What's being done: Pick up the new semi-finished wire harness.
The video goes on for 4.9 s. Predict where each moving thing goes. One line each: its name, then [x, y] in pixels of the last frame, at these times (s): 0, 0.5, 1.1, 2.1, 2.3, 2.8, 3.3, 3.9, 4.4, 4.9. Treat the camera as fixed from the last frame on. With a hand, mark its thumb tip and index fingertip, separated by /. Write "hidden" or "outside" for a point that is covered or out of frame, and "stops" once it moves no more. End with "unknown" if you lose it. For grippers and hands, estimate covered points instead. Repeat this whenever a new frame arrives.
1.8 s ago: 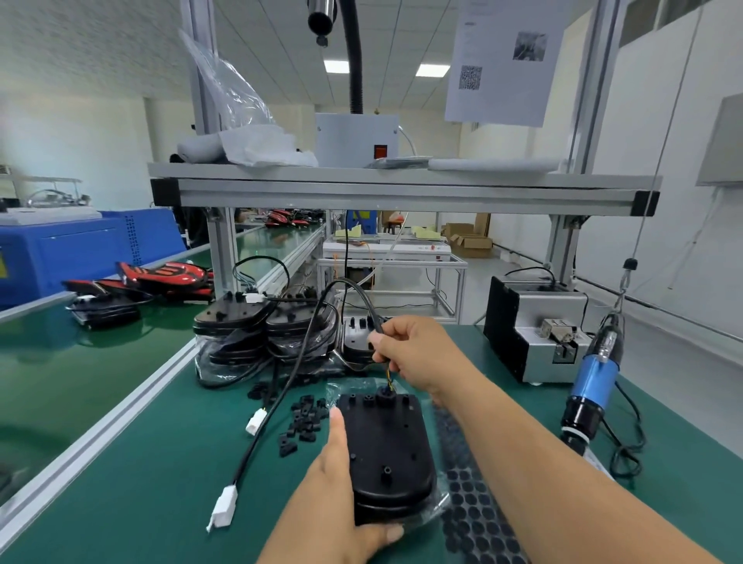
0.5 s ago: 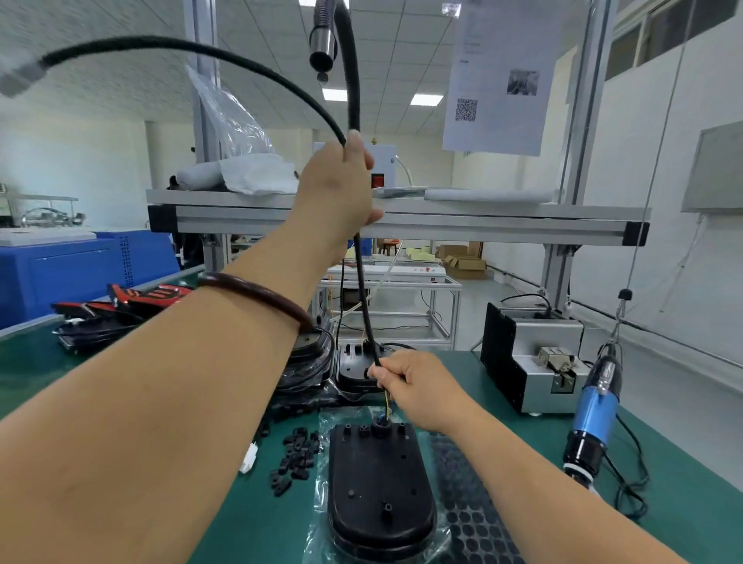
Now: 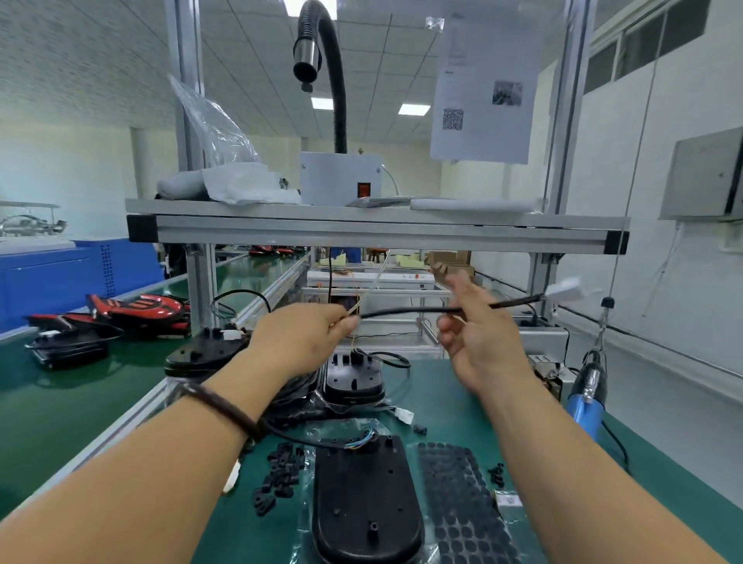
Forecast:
black plastic lamp housing: [366, 500] [366, 500] [366, 500] [366, 500] [366, 500] [376, 497] [362, 513] [354, 519] [354, 519] [359, 494]
black cable with white connector: [377, 313] [341, 343] [355, 323] [373, 246] [410, 233] [461, 261] [375, 282] [394, 281] [403, 276] [405, 259]
left hand: [358, 313]/[346, 322] [312, 335]/[305, 355] [342, 318]/[319, 339] [345, 259]/[346, 237] [372, 250]/[356, 206] [382, 432]/[381, 412] [379, 441]/[358, 460] [380, 451]/[387, 441] [374, 457]/[382, 437] [355, 317]/[380, 322]
right hand: [457, 272]/[442, 280] [481, 331]/[461, 354] [547, 320]/[552, 327] [344, 431]/[346, 426] [356, 404]/[383, 423] [386, 396]/[383, 397] [367, 398]/[373, 413] [367, 411]/[384, 425] [363, 412]/[371, 423] [358, 413]/[378, 438]

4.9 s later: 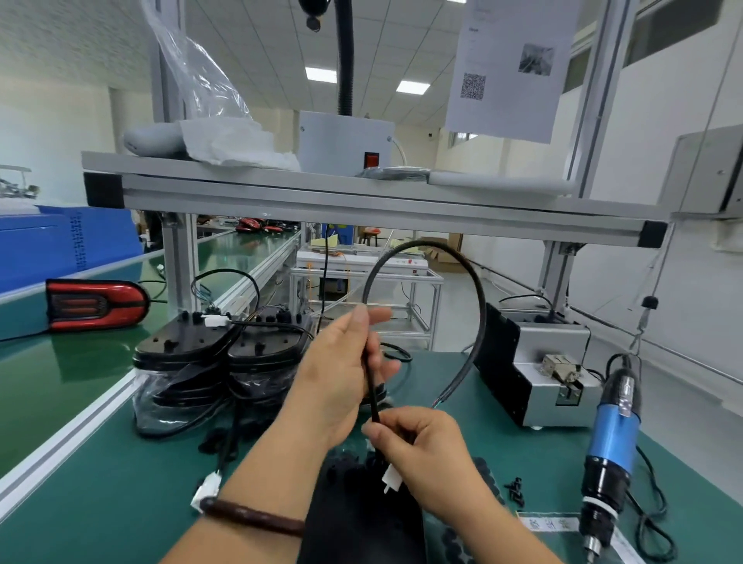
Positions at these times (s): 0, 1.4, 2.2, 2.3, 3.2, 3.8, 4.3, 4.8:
black plastic lamp housing: [366, 523] [376, 554] [370, 546] [370, 546] [377, 554] [362, 535] [362, 540] [354, 558]
black cable with white connector: [427, 242] [411, 264] [276, 320] [270, 327] [254, 387] [261, 386] [249, 391] [245, 396]
left hand: [364, 310]/[394, 317] [387, 475]/[384, 464] [271, 414]/[264, 408] [266, 436]/[257, 434] [355, 451]/[359, 450] [345, 482]/[359, 470] [341, 483]/[349, 472] [303, 439]/[322, 408]
right hand: [364, 424]/[388, 454] [379, 435]/[383, 448] [391, 434]/[387, 448] [389, 437]/[383, 455] [363, 459]/[361, 461] [365, 463]/[356, 452] [420, 427]/[422, 435] [304, 430]/[304, 435]

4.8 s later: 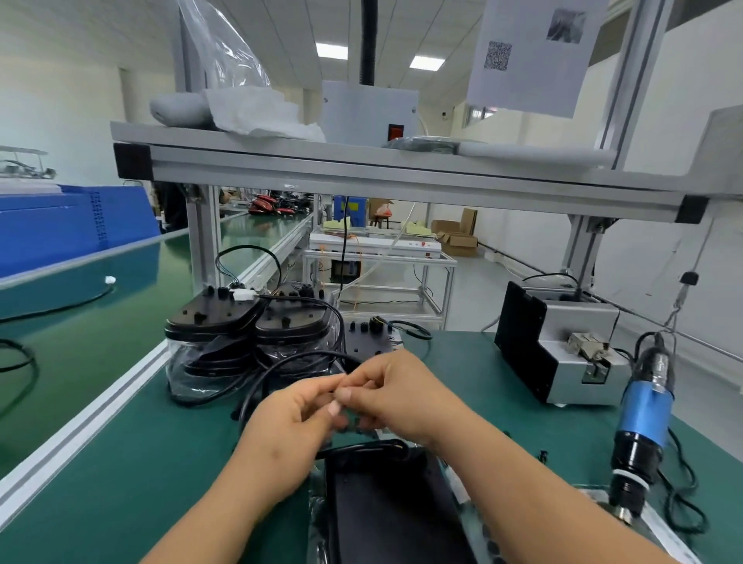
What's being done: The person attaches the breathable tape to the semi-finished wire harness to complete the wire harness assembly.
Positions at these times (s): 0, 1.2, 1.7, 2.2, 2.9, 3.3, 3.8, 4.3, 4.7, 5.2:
black plastic lamp housing: [389, 517] [398, 534] [401, 543] [403, 552] [402, 545] stops
black cable with white connector: [279, 364] [285, 366] [280, 370] [278, 373] [280, 385] [276, 386] stops
small black cable clamp: hidden [382, 435] [376, 444] [369, 458] [376, 460] [373, 460] [374, 459] [370, 449] hidden hidden
left hand: [335, 406]/[354, 378] [373, 449]/[381, 446] [369, 442]/[370, 447] [361, 448]/[363, 447] [369, 455]/[374, 451] [370, 455]/[373, 453] [370, 450]/[375, 449] [368, 436]/[379, 441] [365, 441]/[382, 444] [371, 440]/[373, 432]
right hand: [337, 398]/[337, 402] [375, 424]/[378, 433] [366, 434]/[372, 442] [368, 445]/[360, 448] [394, 415]/[393, 423] [554, 441]/[554, 442] [558, 420]/[562, 424] [372, 432]/[372, 441] [362, 440]/[365, 445] [364, 451]/[362, 451]

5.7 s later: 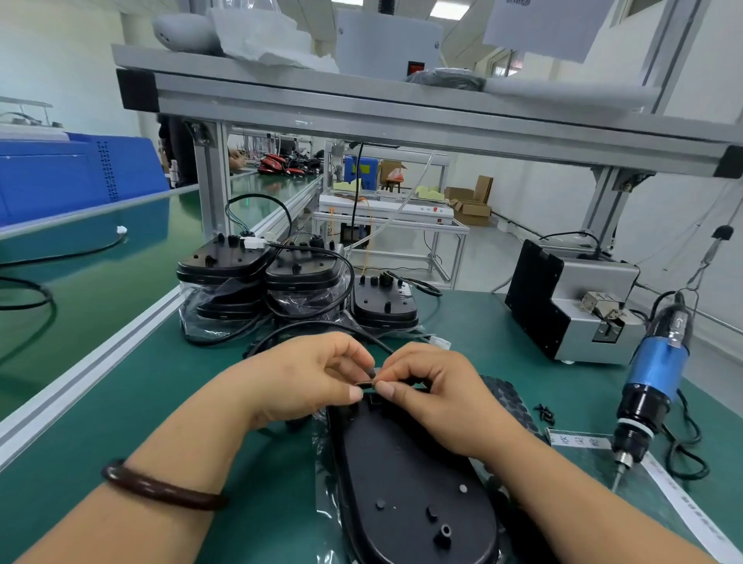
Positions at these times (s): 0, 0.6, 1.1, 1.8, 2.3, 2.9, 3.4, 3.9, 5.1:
black plastic lamp housing: [409, 477] [412, 484] [413, 488] [412, 491] [417, 494] [409, 491] [410, 492] [412, 490] [411, 484]
black cable with white connector: [284, 329] [280, 330] [284, 329] [280, 333] [281, 335] [269, 350] [264, 354] [263, 356] [282, 344]
left hand: [360, 395]/[375, 371] [358, 403]/[371, 379] [356, 408]/[370, 384] [368, 408]/[377, 385] [365, 403]/[381, 378] [373, 366]/[394, 370] [373, 364]/[391, 382] [370, 380]/[385, 381] [389, 399]/[392, 391]
right hand: [378, 387]/[376, 390] [381, 390]/[375, 393] [370, 393]/[378, 398] [379, 387]/[377, 391] [392, 395]/[386, 396] [381, 396]/[381, 382] [384, 381]/[378, 381] [385, 386]/[382, 391] [411, 384]/[388, 382]

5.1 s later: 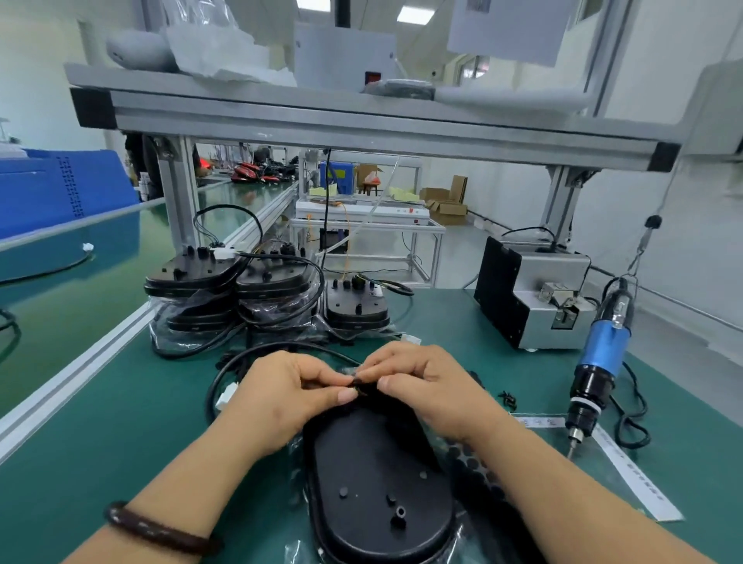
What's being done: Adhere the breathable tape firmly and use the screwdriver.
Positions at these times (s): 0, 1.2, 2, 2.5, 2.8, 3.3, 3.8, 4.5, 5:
black plastic lamp housing: [378, 474] [380, 465] [386, 459] stops
blue and black electric screwdriver: [604, 348] [591, 273] [418, 244] [411, 243] [410, 244] [410, 244] [411, 243] [409, 246] [416, 238]
left hand: [356, 397]/[358, 388] [355, 402]/[355, 384] [374, 404]/[375, 380] [372, 404]/[372, 389] [372, 402]/[371, 387] [372, 403]/[369, 389] [371, 402]/[370, 390] [369, 410]/[367, 388] [374, 405]/[369, 392]
right hand: [377, 381]/[355, 381] [590, 245]/[550, 260] [368, 238]/[395, 228] [359, 239]/[385, 219] [357, 241]/[383, 220] [359, 241]/[382, 220] [361, 241]/[383, 219] [358, 241]/[384, 224] [363, 233]/[387, 214]

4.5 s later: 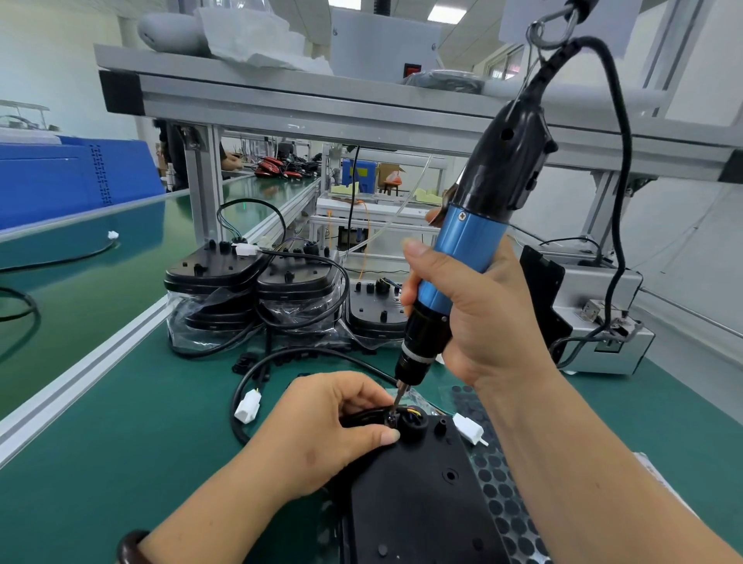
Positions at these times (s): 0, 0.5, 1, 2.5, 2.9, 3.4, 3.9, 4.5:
blue and black electric screwdriver: [461, 256] [470, 247] [462, 255] [461, 256] [460, 256] [457, 256] [450, 260] [532, 216]
right hand: [401, 247]/[430, 229] [408, 239]/[435, 217] [404, 247]/[432, 227] [401, 247]/[431, 231] [401, 247]/[428, 228] [399, 247]/[429, 232] [394, 251]/[422, 240] [462, 200]/[492, 191]

